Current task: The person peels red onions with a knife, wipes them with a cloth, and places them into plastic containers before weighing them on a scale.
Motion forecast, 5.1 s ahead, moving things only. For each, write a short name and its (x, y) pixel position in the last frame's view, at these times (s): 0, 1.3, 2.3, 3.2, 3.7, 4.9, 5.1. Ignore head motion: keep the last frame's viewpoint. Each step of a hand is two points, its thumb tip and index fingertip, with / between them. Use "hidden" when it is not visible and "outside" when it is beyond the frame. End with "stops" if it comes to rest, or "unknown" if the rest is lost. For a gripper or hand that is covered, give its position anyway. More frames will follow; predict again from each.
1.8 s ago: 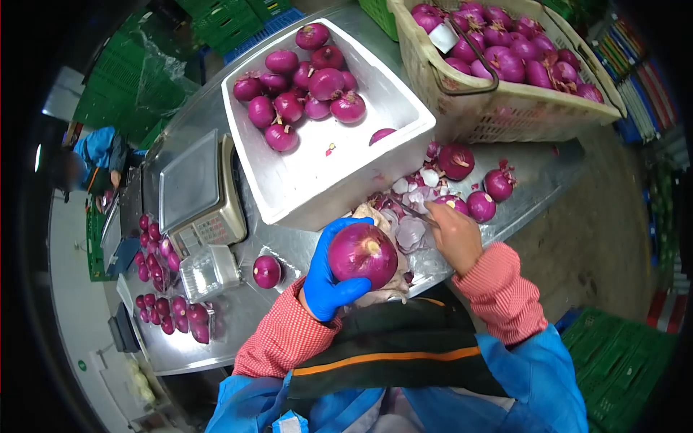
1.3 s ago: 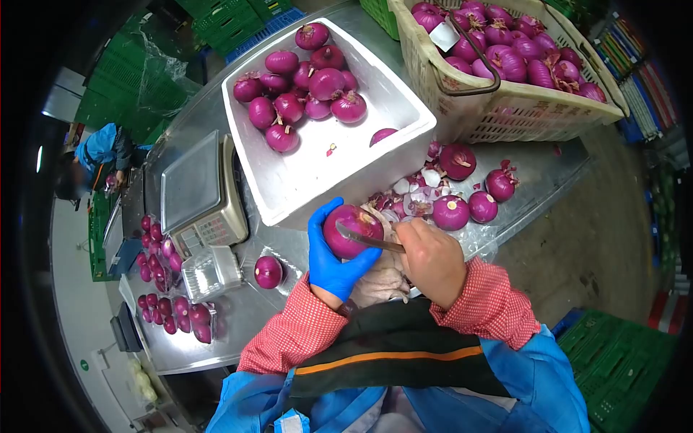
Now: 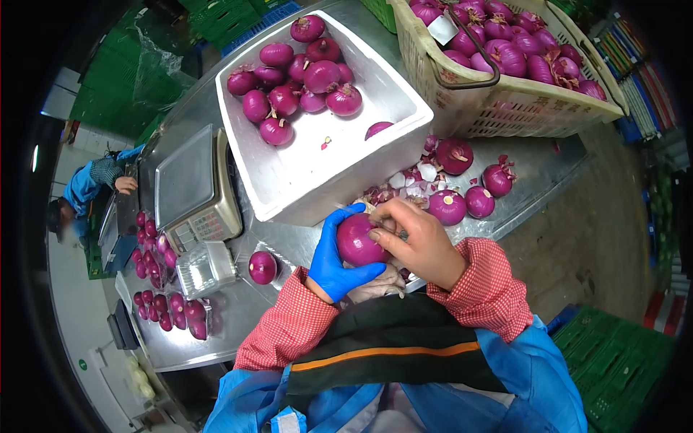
red onion: (363, 239) (319, 259) (312, 268) (340, 246) (358, 238) (362, 234) (364, 234)
curved knife: (392, 228) (390, 237) (330, 267) (385, 242) (402, 255) (405, 252) (405, 249)
beige cloth: (379, 279) (349, 265) (379, 281) stops
left hand: (381, 269)/(357, 210) (302, 255)/(318, 242) (285, 258)/(325, 244) (358, 270)/(329, 221) (379, 256)/(343, 209) (386, 249)/(343, 208) (389, 248)/(346, 208)
right hand: (376, 235)/(379, 217) (353, 270)/(358, 261) (312, 270)/(315, 249) (385, 250)/(382, 240) (416, 253)/(413, 237) stops

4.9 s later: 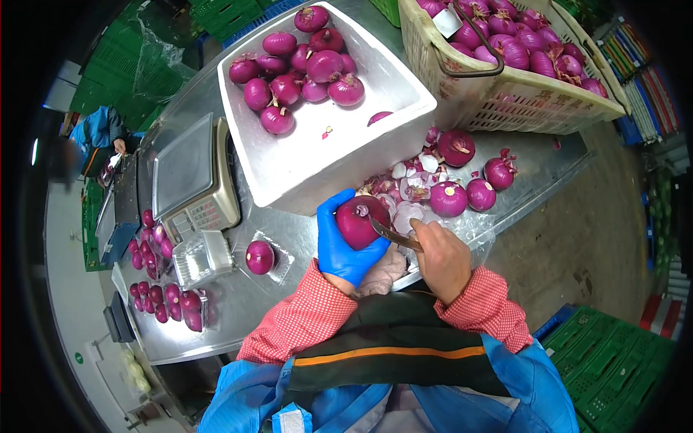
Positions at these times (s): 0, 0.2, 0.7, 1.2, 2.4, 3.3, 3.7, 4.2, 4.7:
red onion: (363, 221) (365, 221) (367, 219) (381, 228) (393, 230) (376, 221) (378, 218) (380, 220) (377, 211)
curved knife: (406, 241) (406, 238) (407, 233) (420, 232) (431, 216) (418, 238) (427, 226) (423, 233) (423, 210)
left hand: (388, 237)/(344, 194) (390, 236)/(347, 195) (391, 238)/(351, 192) (397, 252)/(372, 198) (401, 252)/(390, 204) (375, 220)/(381, 193) (370, 213)/(379, 193) (374, 211)/(385, 196) (370, 202)/(378, 189)
right hand: (420, 244)/(416, 224) (418, 241)/(416, 223) (416, 239)/(414, 223) (429, 236)/(429, 221) (421, 221)/(407, 219) (430, 236)/(429, 215) (427, 240)/(428, 217) (428, 236)/(425, 211) (418, 223)/(412, 219)

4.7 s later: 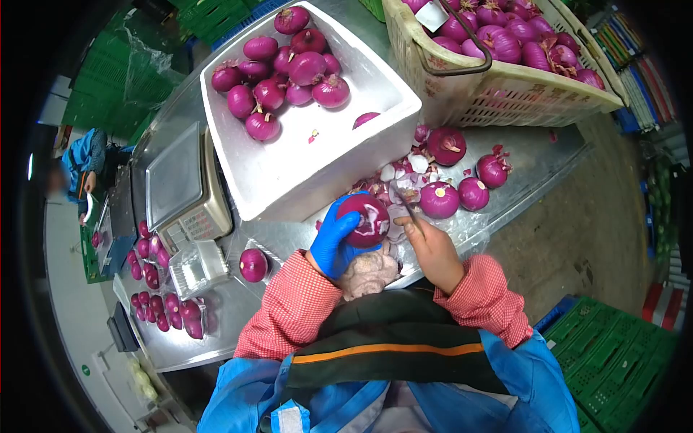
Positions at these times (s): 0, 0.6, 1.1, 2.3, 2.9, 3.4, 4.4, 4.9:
curved knife: (412, 215) (407, 237) (417, 214) (409, 211) (403, 230) (412, 204) (402, 233) (386, 217)
left hand: (354, 212)/(364, 196) (351, 216)/(370, 207) (363, 226)/(372, 207) (369, 228)/(370, 204) (357, 225)/(346, 191) (374, 237)/(364, 200) (350, 211)/(363, 201) (351, 205)/(357, 195)
right hand: (407, 229)/(401, 224) (414, 234)/(409, 211) (410, 227)/(405, 228) (402, 219)/(398, 228) (411, 237)/(412, 213) (410, 216)/(405, 213) (412, 226)/(408, 202) (389, 225)/(386, 223)

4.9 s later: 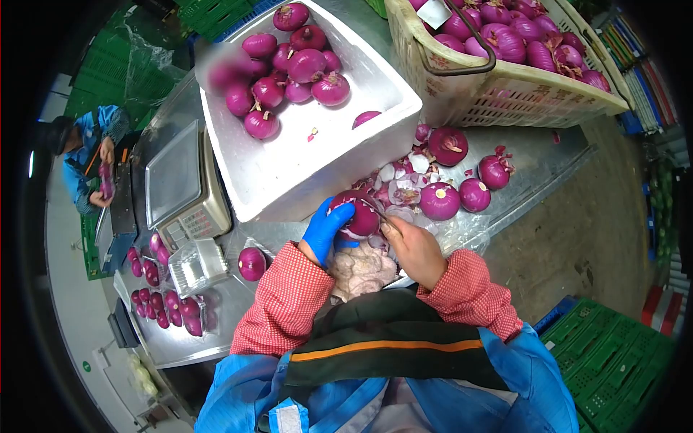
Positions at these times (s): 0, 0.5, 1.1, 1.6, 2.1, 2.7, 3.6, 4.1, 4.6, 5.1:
red onion: (356, 214) (353, 217) (357, 218) (368, 221) (357, 219) (367, 230) (357, 224) (359, 223) (354, 222) (359, 229)
curved knife: (384, 219) (410, 214) (408, 229) (414, 209) (405, 238) (414, 205) (397, 227) (411, 218) (403, 228) (404, 233)
left hand: (350, 207)/(356, 196) (344, 217)/(353, 192) (349, 235)/(347, 193) (356, 235)/(366, 195) (337, 224)/(357, 197) (356, 242)/(365, 202) (353, 219)/(349, 204) (347, 221)/(360, 198) (343, 218)/(355, 196) (361, 233)/(359, 206)
right hand: (388, 227)/(385, 224) (404, 225)/(405, 209) (409, 237)/(413, 214) (401, 220)/(403, 206) (414, 243)/(411, 213) (414, 215)/(408, 211) (403, 233)/(403, 212) (399, 222)/(399, 202) (408, 236)/(411, 202) (414, 233)/(409, 205)

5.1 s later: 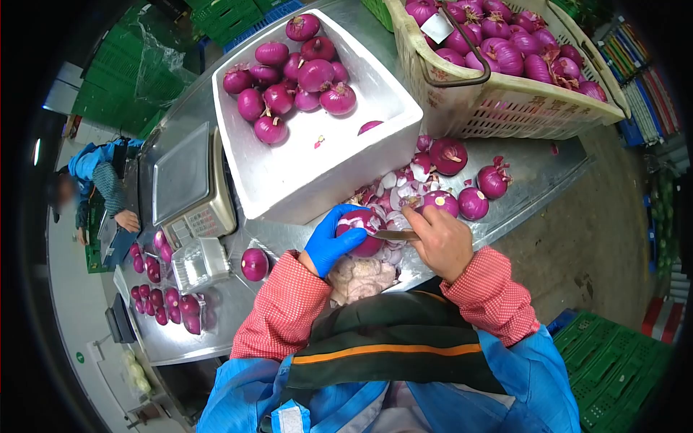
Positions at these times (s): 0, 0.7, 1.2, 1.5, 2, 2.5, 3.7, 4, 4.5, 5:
red onion: (361, 231) (354, 216) (368, 230) (358, 226) (359, 235) (375, 242) (373, 227) (373, 221) (364, 224) (333, 241)
curved knife: (403, 236) (396, 235) (410, 211) (402, 232) (402, 230) (398, 210) (377, 223) (378, 228) (413, 200) (369, 205)
left hand: (363, 233)/(361, 209) (343, 219)/(350, 193) (368, 243)/(365, 200) (354, 230)/(357, 201) (358, 244)/(369, 209) (374, 257)/(371, 216) (389, 245)/(365, 184) (386, 240)/(361, 180) (380, 246)/(357, 190) (328, 249)/(338, 220)
right hand: (413, 236)/(409, 209) (406, 240)/(405, 219) (406, 221)/(401, 223) (403, 240)/(407, 216) (407, 236)/(407, 212) (387, 212)/(391, 198) (389, 222)/(400, 211) (388, 227)/(397, 219) (418, 208)/(423, 207) (355, 235)/(357, 223)

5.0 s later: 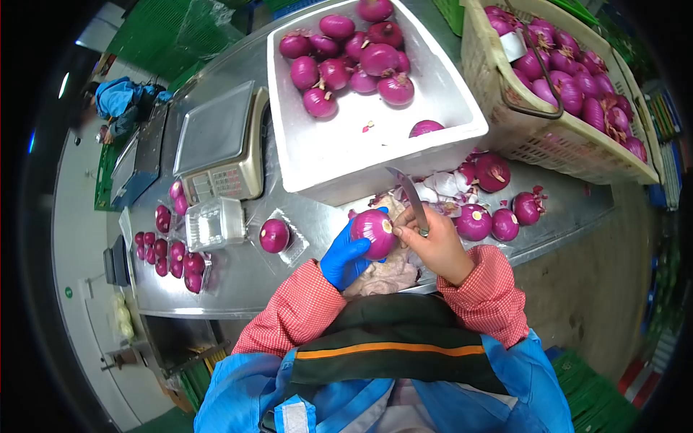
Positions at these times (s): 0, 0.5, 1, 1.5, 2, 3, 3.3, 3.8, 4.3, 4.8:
red onion: (372, 234) (301, 251) (269, 251) (248, 290) (209, 282) (209, 282) hidden hidden hidden hidden
curved knife: (417, 206) (355, 212) (310, 227) (267, 230) (216, 252) (214, 249) (234, 272) (316, 263) (352, 243) (355, 165)
red onion: (275, 235) (275, 235) (275, 235) (263, 264) (219, 267) (219, 267) hidden hidden hidden hidden
clear plastic tray: (284, 240) (284, 240) (284, 240) (259, 278) (216, 276) (216, 276) hidden hidden hidden hidden
red onion: (295, 45) (295, 45) (295, 45) (295, 45) (295, 45) (295, 45) (295, 45) (296, 44) (300, 42) (311, 135)
clear plastic tray: hidden hidden hidden hidden hidden (192, 232) (211, 252) (277, 250) stops
stack of clear plastic trays: (215, 224) (215, 224) (215, 224) (215, 224) (215, 224) (246, 229) (246, 228) (246, 228) hidden hidden
plastic tray of red onions: (194, 272) (194, 272) (194, 272) (194, 272) (186, 260) (154, 214) hidden hidden hidden hidden
left hand: (367, 241)/(379, 212) (318, 268)/(302, 228) (265, 268)/(256, 258) (237, 285)/(233, 282) (198, 269)/(195, 264) (163, 208)/(150, 201) (153, 172)/(147, 160) (294, 59)/(294, 29) (302, 52)/(298, 29) (278, 137)/(313, 98)
right hand: (397, 232)/(399, 220) (344, 236)/(349, 228) (305, 245)/(316, 240) (266, 244)/(279, 240) (222, 256)/(214, 241) (224, 242)/(222, 237) (247, 258)/(246, 255) (324, 260)/(331, 248) (358, 241)/(362, 231) (370, 167)/(366, 141)

